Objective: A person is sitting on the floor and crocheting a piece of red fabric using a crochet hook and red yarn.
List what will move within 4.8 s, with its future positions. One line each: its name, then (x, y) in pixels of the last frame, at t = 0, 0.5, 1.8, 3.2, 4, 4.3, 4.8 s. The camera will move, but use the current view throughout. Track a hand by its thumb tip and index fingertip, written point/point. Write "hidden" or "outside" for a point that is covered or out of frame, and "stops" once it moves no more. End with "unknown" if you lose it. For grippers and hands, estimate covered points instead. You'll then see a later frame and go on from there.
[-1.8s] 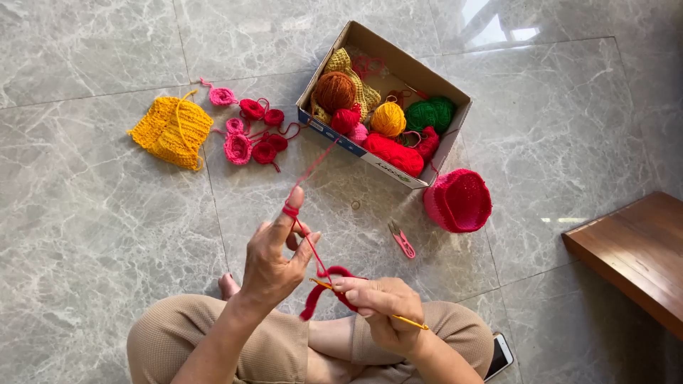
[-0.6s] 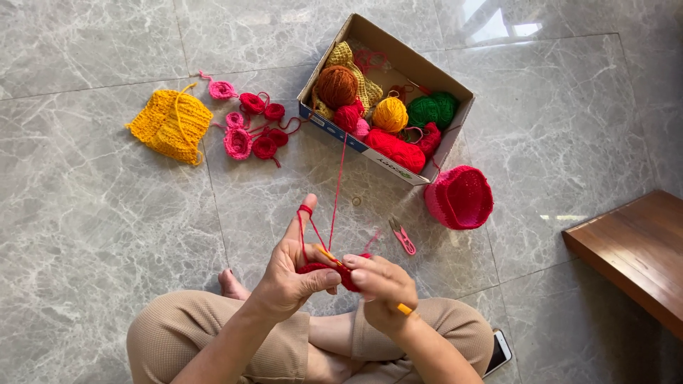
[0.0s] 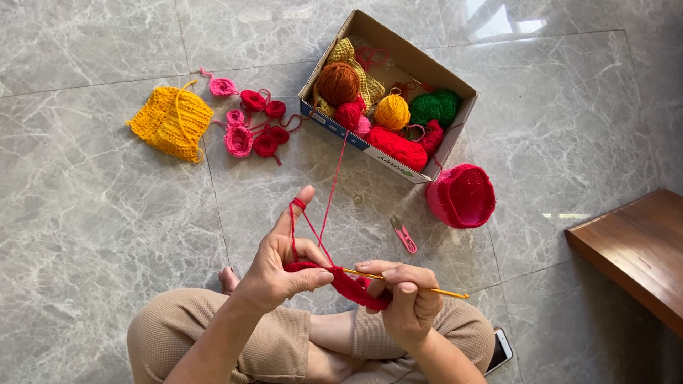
gold crochet hook: (403, 283) (371, 276) (380, 252) (354, 276) (378, 263) (364, 271) (382, 272)
red crocheted strip: (340, 278) (335, 274) (347, 257) (344, 250) (346, 260) (337, 259) (333, 254)
left hand: (327, 278)/(309, 190) (349, 275)/(305, 203) (333, 262)/(322, 202) (332, 258)/(319, 204) (339, 270)/(335, 218) (334, 261)/(326, 213) (325, 264)/(327, 216)
right hand: (406, 287)/(394, 280) (362, 269)/(354, 261) (384, 252)/(371, 247) (340, 267)/(340, 265) (380, 266)/(371, 258) (358, 270)/(352, 262) (381, 280)/(374, 266)

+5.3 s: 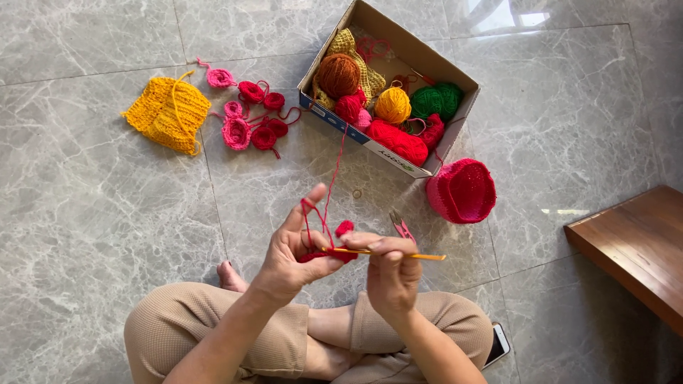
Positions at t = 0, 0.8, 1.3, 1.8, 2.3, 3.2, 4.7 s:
gold crochet hook: (383, 254) (357, 271) (385, 274) (367, 245) (373, 264) (371, 276) (378, 262)
red crocheted strip: (336, 254) (335, 269) (318, 273) (343, 255) (348, 259) (338, 246) (351, 259)
left hand: (337, 265)/(319, 190) (326, 274)/(320, 192) (299, 275)/(326, 201) (342, 264)/(330, 200) (335, 264)/(335, 207) (326, 249)/(318, 201) (348, 258)/(339, 210)
right hand: (394, 260)/(375, 251) (347, 278)/(340, 267) (389, 281)/(376, 271) (378, 248)/(362, 242) (371, 264)/(367, 259) (356, 268)/(355, 262) (375, 260)/(366, 255)

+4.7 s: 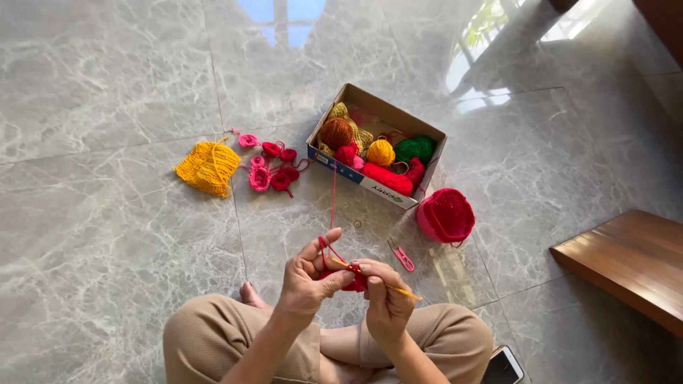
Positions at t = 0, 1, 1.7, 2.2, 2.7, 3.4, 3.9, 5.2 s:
gold crochet hook: (375, 279) (405, 267) (394, 262) (378, 271) (398, 266) (400, 268) (400, 258) (404, 258)
red crocheted strip: (350, 278) (368, 274) (357, 260) (357, 271) (331, 279) (335, 275) (361, 270) (365, 273)
left hand: (347, 277)/(338, 234) (345, 271)/(346, 230) (349, 266)/(335, 217) (345, 280)/(347, 224) (316, 278)/(341, 240) (329, 275)/(343, 238) (352, 274)/(351, 239) (341, 263)/(336, 231)
right hand: (371, 278)/(363, 273) (401, 266)/(395, 265) (393, 263)/(382, 258) (376, 277)/(371, 269) (412, 267)/(395, 264) (414, 269)/(396, 266) (404, 252)/(387, 257) (421, 255)/(403, 257)

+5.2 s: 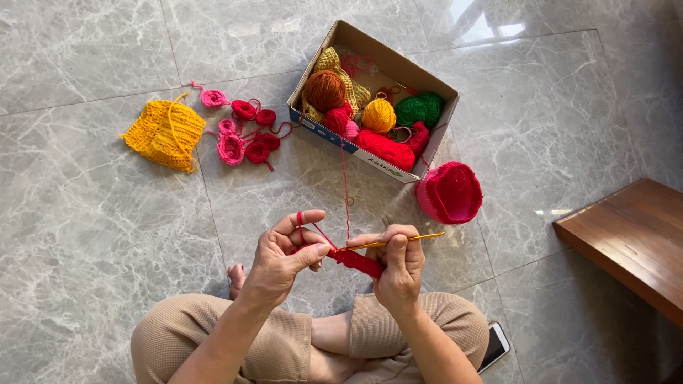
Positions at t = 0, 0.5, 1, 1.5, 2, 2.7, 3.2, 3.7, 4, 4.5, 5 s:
gold crochet hook: (391, 242) (352, 260) (393, 262) (379, 271) (356, 265) (357, 264) (385, 260) (381, 276) (383, 266) (368, 269) (381, 249)
red crocheted strip: (350, 259) (335, 244) (350, 260) (348, 265) (336, 254) (341, 254) (315, 262) (317, 279) (317, 267) (343, 262) (350, 264)
left hand: (325, 249)/(319, 215) (317, 246)/(316, 212) (323, 248)/(320, 215) (331, 263)/(321, 214) (320, 259)/(304, 195) (338, 270)/(317, 210) (304, 262)/(318, 212) (309, 277)/(329, 221) (316, 269)/(325, 221) (326, 263)/(326, 214) (319, 261)/(322, 215)
right hand: (408, 239)/(389, 242) (342, 260)/(340, 254) (394, 263)/(383, 258) (380, 274)/(370, 266) (351, 268)/(344, 258) (348, 264)/(347, 254) (395, 268)/(381, 260) (384, 287)/(371, 274) (397, 268)/(378, 264) (360, 265)/(352, 259) (397, 248)/(381, 250)

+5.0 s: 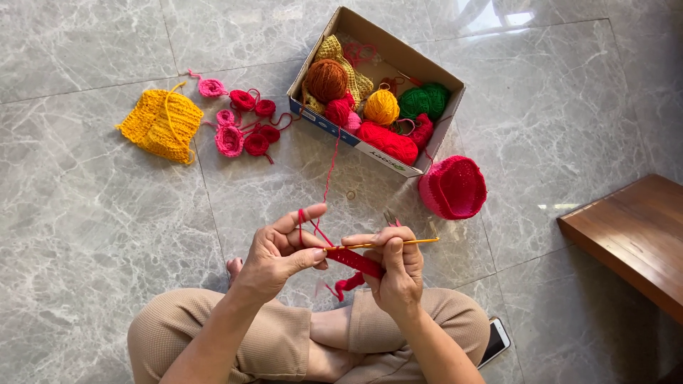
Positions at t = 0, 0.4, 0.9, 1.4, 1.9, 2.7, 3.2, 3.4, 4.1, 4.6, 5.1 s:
gold crochet hook: (382, 244) (385, 243) (390, 249) (370, 271) (381, 275) (347, 262) (388, 267) (387, 256) (348, 268) (364, 275) (384, 264)
red crocheted strip: (350, 259) (351, 263) (352, 263) (336, 253) (344, 259) (336, 257) (322, 261) (328, 249) (320, 256) (329, 262) (313, 270)
left hand: (319, 256)/(322, 209) (316, 263)/(308, 195) (316, 260)/(310, 197) (316, 248)/(308, 205) (314, 248)/(312, 200) (332, 262)/(320, 199) (315, 258)/(318, 220) (318, 256)/(320, 218) (333, 260)/(323, 206) (321, 268)/(330, 213) (310, 266)/(323, 230)
right hand: (399, 243)/(383, 246) (401, 241)/(384, 244) (399, 250)/(384, 251) (353, 266)/(353, 259) (374, 280)/(371, 267) (338, 265)/(338, 256) (391, 267)/(380, 262) (400, 256)/(383, 254) (341, 267)/(335, 256) (360, 280)/(358, 270) (401, 266)/(383, 261)

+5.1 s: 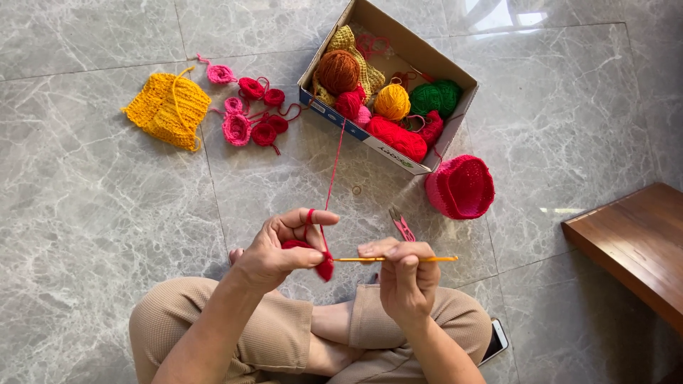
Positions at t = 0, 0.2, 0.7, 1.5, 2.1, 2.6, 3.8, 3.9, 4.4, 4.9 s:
gold crochet hook: (394, 259) (372, 247) (369, 257) (391, 241) (354, 262) (400, 252) (381, 245) (374, 255) (348, 250) (397, 254)
red crocheted strip: (321, 262) (348, 256) (350, 246) (358, 260) (343, 239) (359, 256) (349, 249) (349, 254) (328, 242) (324, 246)
left hand: (317, 258)/(332, 222) (349, 269)/(348, 210) (336, 257)/(338, 201) (326, 255)/(331, 213) (329, 248)/(326, 199) (329, 249)/(334, 213) (343, 261)/(325, 189) (342, 257)/(325, 187) (334, 248)/(320, 188) (317, 246)/(326, 205)
right hand: (411, 262)/(392, 257) (386, 251)/(371, 244) (369, 260)/(363, 256) (412, 233)/(393, 238) (343, 258)/(344, 254) (411, 258)/(395, 251) (397, 246)/(374, 243) (379, 257)/(369, 255) (341, 251)/(339, 246) (406, 258)/(392, 253)

